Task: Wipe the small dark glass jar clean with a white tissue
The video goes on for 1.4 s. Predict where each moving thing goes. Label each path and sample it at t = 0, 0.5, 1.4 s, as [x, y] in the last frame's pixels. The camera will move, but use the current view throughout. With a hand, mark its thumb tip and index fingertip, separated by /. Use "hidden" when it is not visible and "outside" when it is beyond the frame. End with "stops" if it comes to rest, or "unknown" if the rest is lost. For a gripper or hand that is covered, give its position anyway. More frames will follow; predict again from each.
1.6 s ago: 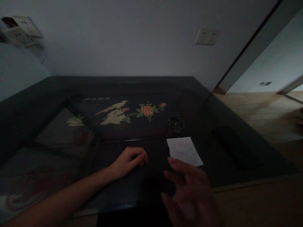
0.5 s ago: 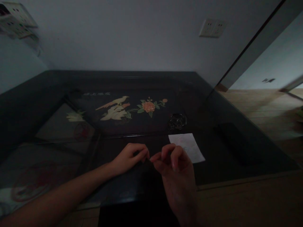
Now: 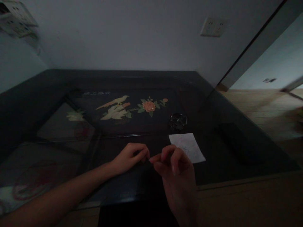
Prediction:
right hand: [153, 165]/[171, 173] [156, 163]/[170, 168] [143, 201]/[153, 204]

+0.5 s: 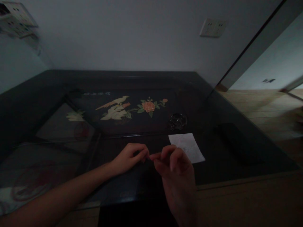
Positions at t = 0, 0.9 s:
right hand: [156, 163]/[169, 168] [142, 201]/[153, 204]

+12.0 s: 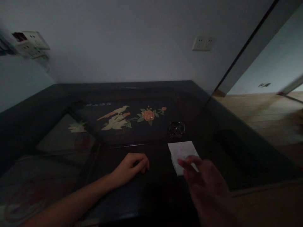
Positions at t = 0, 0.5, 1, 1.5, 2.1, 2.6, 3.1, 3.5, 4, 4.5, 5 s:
small dark glass jar: [176, 130] [176, 130] [176, 130] [176, 130] [176, 130] [176, 130] [176, 130] [176, 130] [177, 131] [162, 128] [134, 124]
white tissue: [184, 154] [184, 154] [184, 154] [184, 154] [184, 154] [184, 154] [184, 154] [184, 154] [182, 157] [128, 149] [123, 148]
left hand: [149, 159]/[147, 170] [148, 160]/[145, 172] [148, 160]/[146, 172] [149, 160]/[147, 171] [149, 162]/[148, 170] [150, 161]/[149, 171] [149, 162]/[149, 170] [156, 176]/[165, 175] [193, 179]/[193, 158] [132, 152]/[134, 141] [129, 154]/[137, 143]
right hand: [182, 177]/[191, 176] [162, 166]/[179, 173] [159, 165]/[174, 173] [159, 163]/[174, 170] [154, 177]/[164, 178] unknown

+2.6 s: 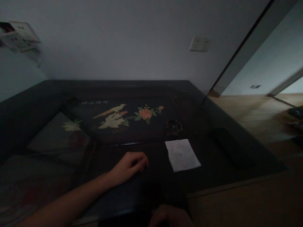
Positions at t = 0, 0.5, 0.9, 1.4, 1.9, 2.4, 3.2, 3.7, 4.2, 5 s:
small dark glass jar: [174, 128] [174, 128] [174, 128] [173, 129] [159, 127] [131, 122] [116, 123] [111, 123] stops
white tissue: [182, 155] [182, 155] [182, 155] [177, 153] [128, 146] [124, 146] [102, 149] [100, 149] [97, 147] [102, 147]
left hand: [147, 159]/[147, 168] [147, 159]/[147, 167] [154, 173]/[162, 171] [189, 175]/[189, 155] [130, 150]/[132, 139] [127, 153]/[135, 141] [125, 150]/[125, 138] [121, 149]/[126, 138] [120, 146]/[126, 137] [149, 165]/[146, 169]

